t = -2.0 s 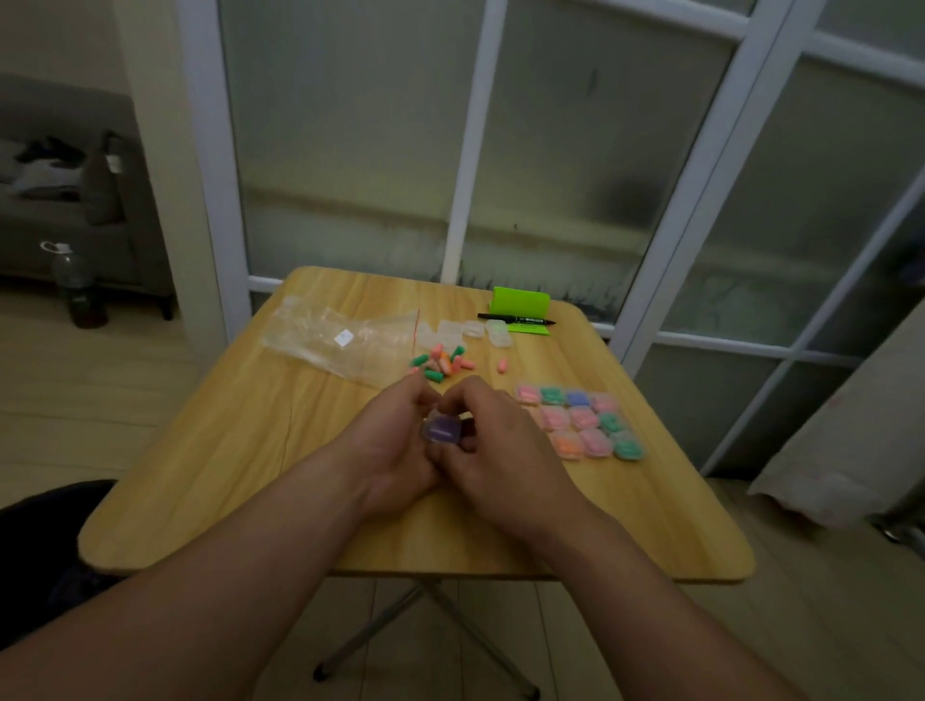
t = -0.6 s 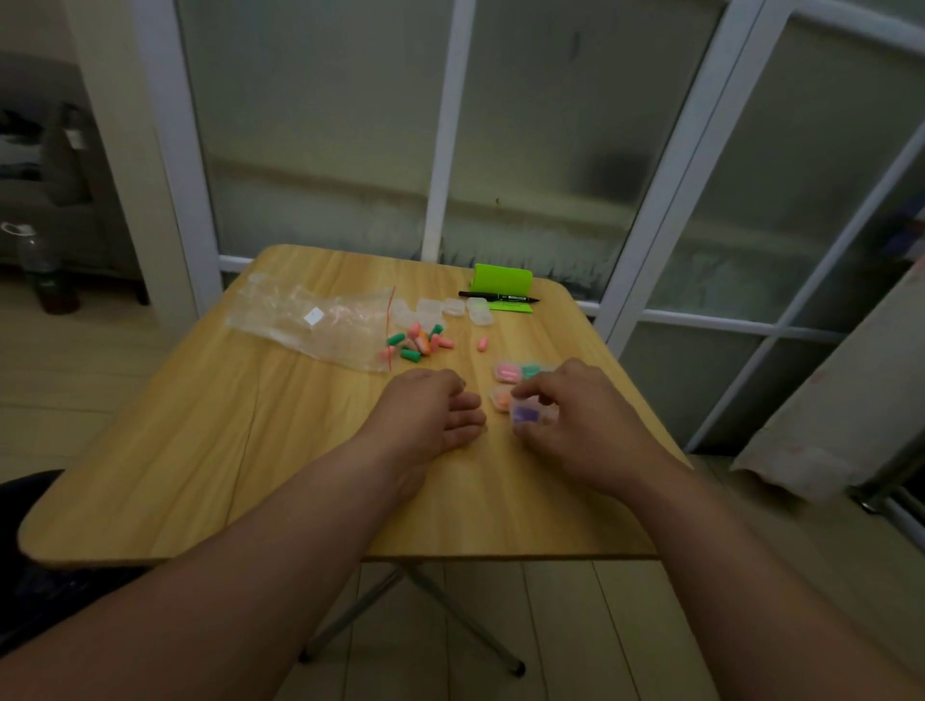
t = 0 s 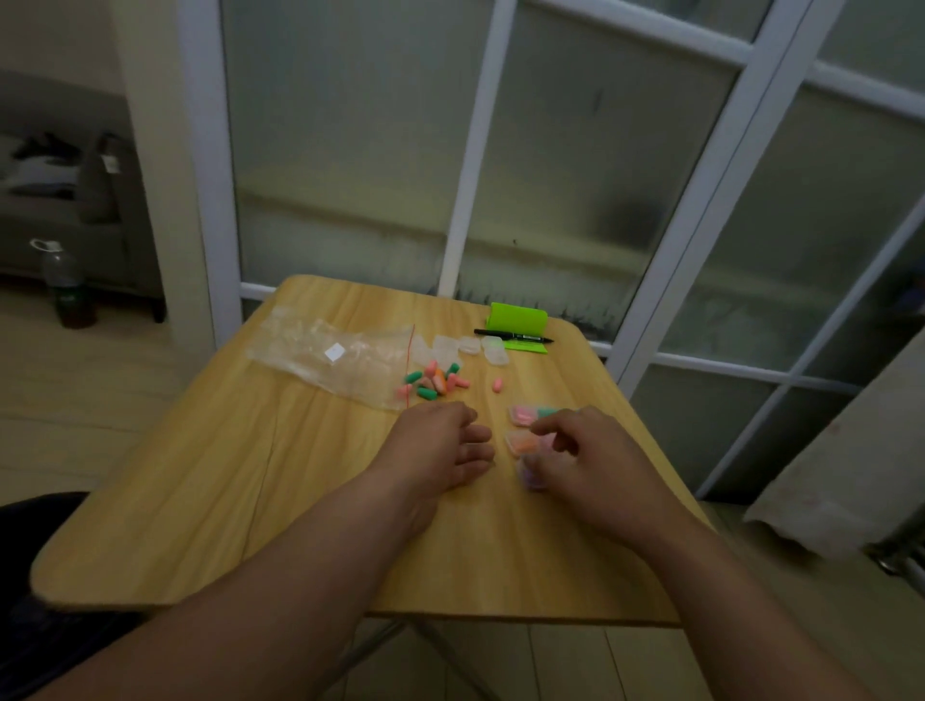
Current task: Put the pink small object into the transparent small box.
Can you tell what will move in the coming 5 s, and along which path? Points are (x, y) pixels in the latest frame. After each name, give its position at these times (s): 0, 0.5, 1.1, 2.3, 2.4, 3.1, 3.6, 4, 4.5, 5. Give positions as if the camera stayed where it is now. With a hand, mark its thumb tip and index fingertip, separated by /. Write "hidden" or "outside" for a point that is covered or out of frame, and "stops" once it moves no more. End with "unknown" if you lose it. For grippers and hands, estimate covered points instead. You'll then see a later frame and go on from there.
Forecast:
small clear hinged box: (496, 356) (496, 356) (496, 351) (447, 429) (447, 435) (455, 455) (458, 462) (446, 471) (410, 420) (412, 423)
left hand: (473, 413)/(483, 415) (466, 385)/(471, 384) (459, 383)/(469, 380) (452, 434)/(458, 415) (455, 441)/(461, 422) (441, 438)/(452, 428) (454, 489)/(467, 461) (454, 415)/(487, 456) (417, 385)/(448, 405) (415, 383)/(447, 413)
right hand: (526, 451)/(526, 425) (517, 367)/(524, 359) (498, 362)/(500, 344) (445, 415)/(447, 427) (446, 422)/(454, 435) (472, 428)/(467, 435) (480, 419)/(466, 425) (471, 413)/(453, 417) (515, 375)/(516, 382) (501, 370)/(506, 379)

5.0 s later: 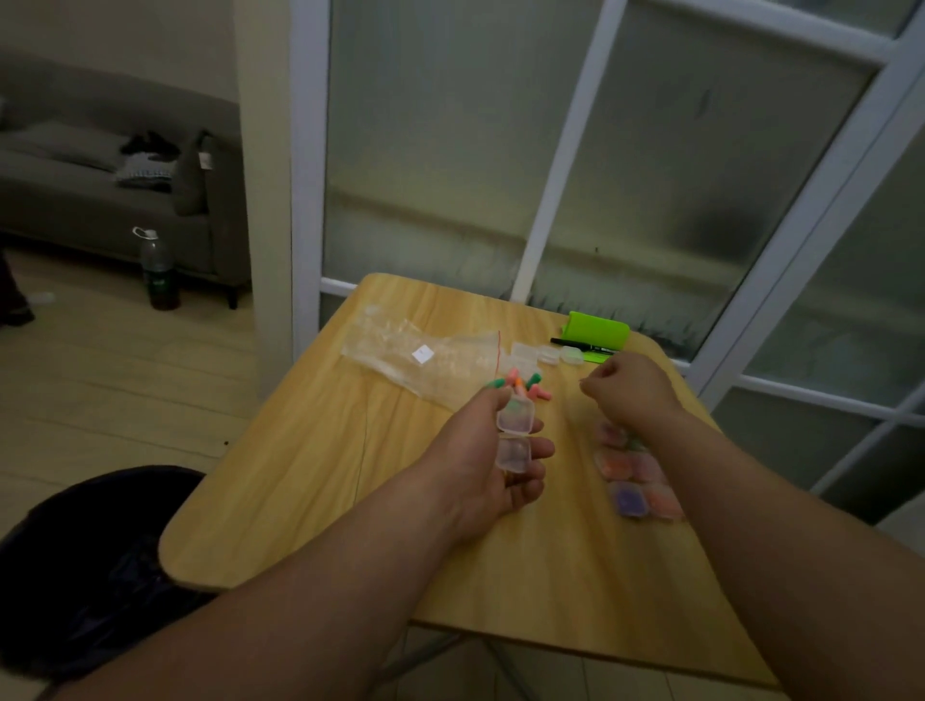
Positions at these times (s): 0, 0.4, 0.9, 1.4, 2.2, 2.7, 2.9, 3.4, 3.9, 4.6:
small clear hinged box: (513, 438) (533, 451) (538, 441) (521, 436) (525, 433) (527, 443) (536, 457) (538, 457) (551, 465) (553, 464)
pink foam earplug: (584, 384) (542, 438) (522, 467) (510, 458) (511, 456) (516, 461) (524, 468) (523, 469) (532, 478) (534, 466)
pink foam earplug: (543, 395) (543, 395) (543, 395) (543, 395) (549, 391) (582, 403) (541, 443) (528, 457) (534, 465) (537, 456)
left hand: (512, 395)/(543, 429) (523, 400)/(561, 424) (516, 399)/(550, 419) (516, 399)/(540, 426) (521, 402)/(540, 426) (521, 396)/(548, 429) (526, 401)/(558, 421) (532, 403)/(566, 424) (538, 402)/(566, 445) (543, 425)/(569, 432)
right hand: (587, 385)/(592, 394) (546, 438)/(546, 433) (522, 463)/(515, 448) (582, 412)/(577, 412) (553, 389)/(559, 395) (579, 402)/(583, 400) (544, 443)/(539, 434) (537, 452)/(527, 430) (575, 418)/(559, 389) (528, 456)/(542, 435)

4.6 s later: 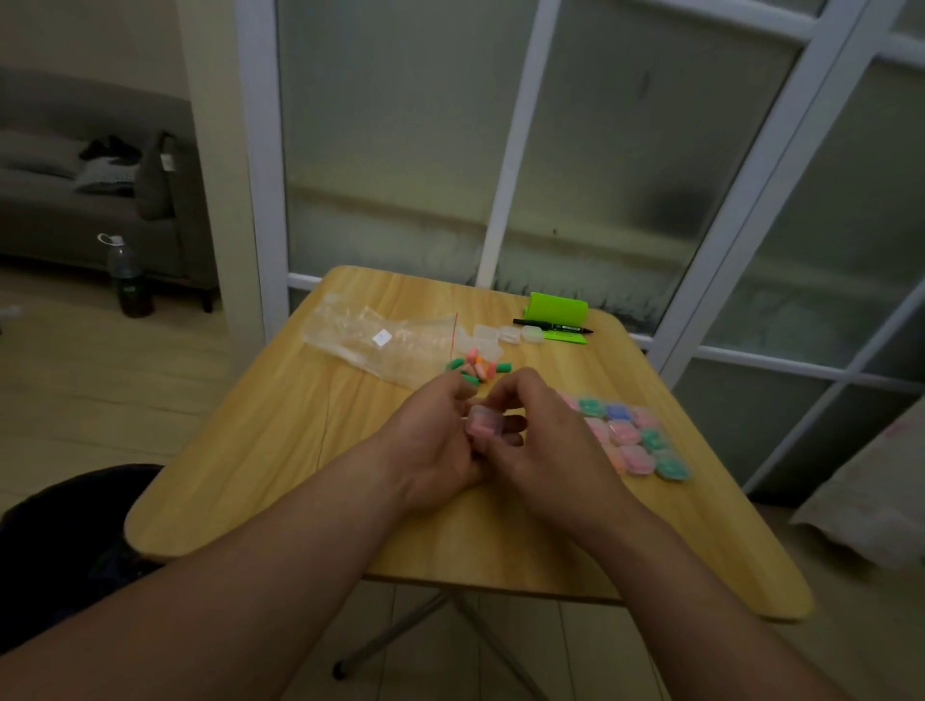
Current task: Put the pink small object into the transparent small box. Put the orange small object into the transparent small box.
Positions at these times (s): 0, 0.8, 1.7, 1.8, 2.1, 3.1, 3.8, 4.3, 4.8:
small clear hinged box: (484, 423) (488, 420) (677, 489) (675, 486) (673, 488) hidden (676, 488) stops
small clear hinged box: (532, 334) (532, 334) (532, 334) (532, 334) (532, 334) (537, 342) (480, 374) (482, 385) (488, 412)
left hand: (490, 396)/(517, 402) (498, 424)/(515, 420) (553, 407)/(561, 416) (552, 409)/(559, 416) (540, 392)/(546, 398) (496, 343)/(511, 349) (469, 375)/(487, 366) (485, 382)/(492, 371) (494, 415)/(502, 400)
right hand: (475, 424)/(488, 403) (484, 434)/(484, 401) (674, 483)/(697, 490) (671, 483)/(695, 489) (669, 460)/(692, 461) (540, 344)/(543, 339) (470, 377)/(478, 351) (489, 374)/(483, 367) (486, 398)/(495, 406)

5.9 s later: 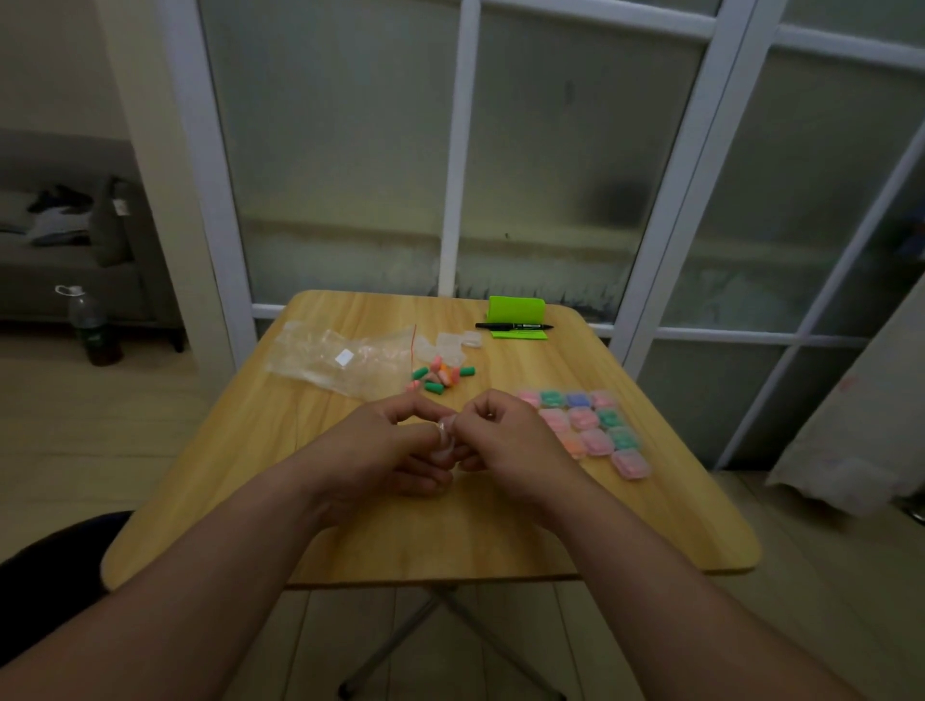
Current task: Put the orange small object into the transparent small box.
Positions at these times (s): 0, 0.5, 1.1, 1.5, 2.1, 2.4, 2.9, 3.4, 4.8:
small clear hinged box: (445, 439) (459, 444) (452, 441) (419, 440) (416, 429) (418, 431) (424, 426) (423, 414) (396, 420)
pale orange foam earplug: hidden hidden hidden (434, 370) (443, 375) (449, 381) (478, 393) (423, 440) (409, 443)
left hand: (448, 442)/(459, 429) (440, 434)/(459, 421) (458, 472)/(474, 446) (426, 399)/(458, 432) (419, 393)/(452, 425) (419, 393)/(455, 425) (422, 386)/(458, 408) (434, 387)/(461, 391) (402, 390)/(434, 398)
right hand: (444, 423)/(460, 433) (474, 422)/(468, 425) (467, 410)/(462, 409) (452, 392)/(447, 401) (440, 372)/(442, 373) (452, 381)/(454, 380) (474, 395)/(481, 385) (422, 436)/(427, 431) (440, 366)/(445, 368)

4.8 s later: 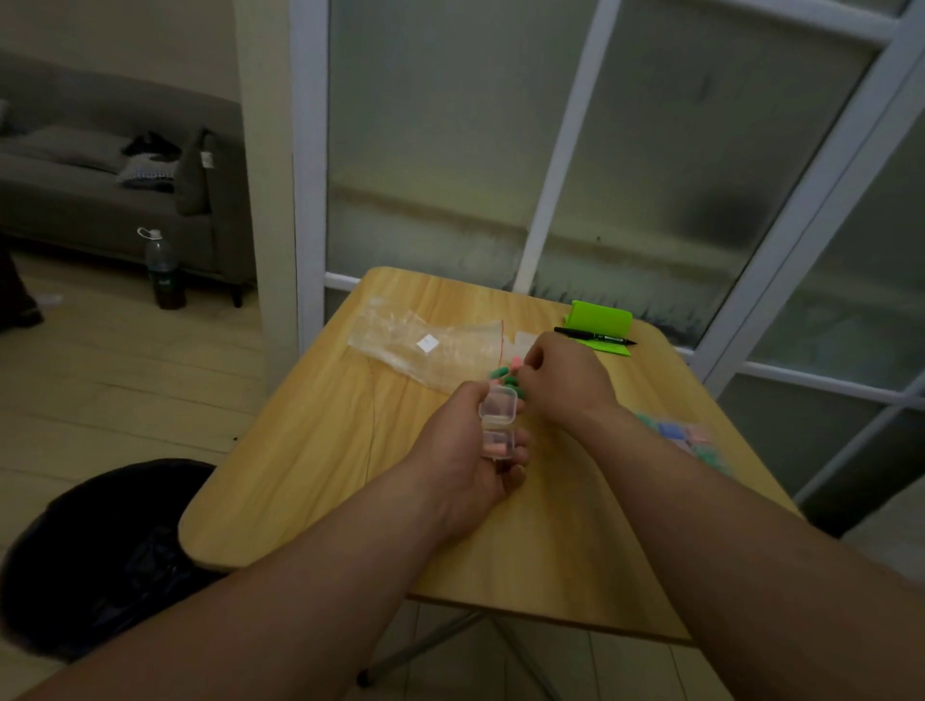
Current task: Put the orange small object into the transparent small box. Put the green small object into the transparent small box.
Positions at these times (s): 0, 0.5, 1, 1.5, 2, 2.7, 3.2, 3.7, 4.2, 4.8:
small clear hinged box: (499, 425) (515, 427) (519, 434) (522, 432) (521, 438) (538, 451) (589, 471) (705, 508) (711, 518) (709, 516)
pale orange foam earplug: (496, 448) (511, 454) (513, 456) (514, 452) (514, 454) hidden hidden hidden hidden hidden
pale orange foam earplug: (519, 370) (579, 422) (517, 429) (516, 440) (515, 442) hidden hidden hidden hidden hidden
left hand: (496, 390)/(528, 405) (515, 393)/(542, 414) (519, 397)/(553, 399) (524, 397)/(550, 405) (513, 382)/(564, 407) (546, 449)/(569, 428) (581, 468)/(584, 455) (588, 420)/(598, 422) (574, 411)/(579, 412) (492, 343)/(513, 328)
right hand: (525, 368)/(530, 371) (584, 402)/(576, 417) (530, 425)/(529, 419) (541, 420)/(540, 426) (539, 413)/(529, 402) (534, 465)/(545, 402) (564, 477)/(556, 439) (685, 506)/(681, 479) (697, 504)/(699, 470) (587, 373)/(583, 346)

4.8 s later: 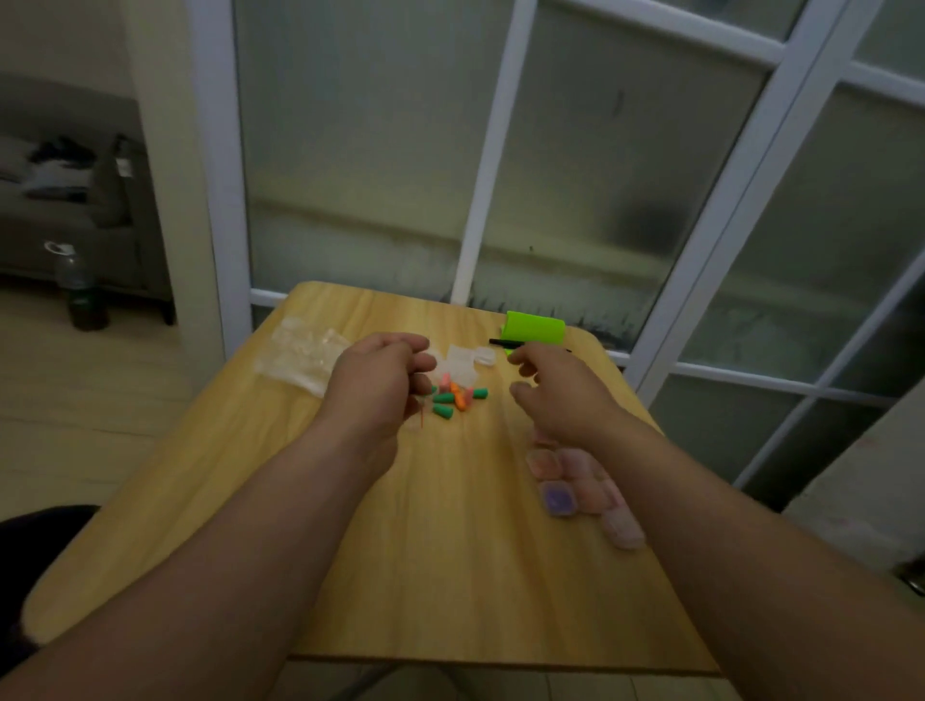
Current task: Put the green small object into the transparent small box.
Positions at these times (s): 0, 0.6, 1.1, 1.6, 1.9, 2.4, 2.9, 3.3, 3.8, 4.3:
small clear hinged box: (484, 356) (483, 358) (529, 341) (467, 455) (461, 468) (463, 475) (464, 485) (463, 500) (448, 494) (407, 454)
left hand: (406, 363)/(428, 346) (405, 342)/(420, 329) (443, 392)/(457, 389) (481, 457)/(481, 435) (473, 465)/(478, 440) (470, 479)/(473, 460) (446, 475)/(466, 455) (457, 501)/(454, 466) (453, 444)/(491, 480) (400, 425)/(434, 440)
right hand: (513, 386)/(509, 358) (478, 356)/(481, 341) (522, 350)/(530, 342) (471, 435)/(459, 459) (464, 446)/(462, 454) (458, 462)/(465, 471) (479, 467)/(478, 467) (467, 460)/(460, 460) (470, 433)/(464, 444) (449, 402)/(448, 397)

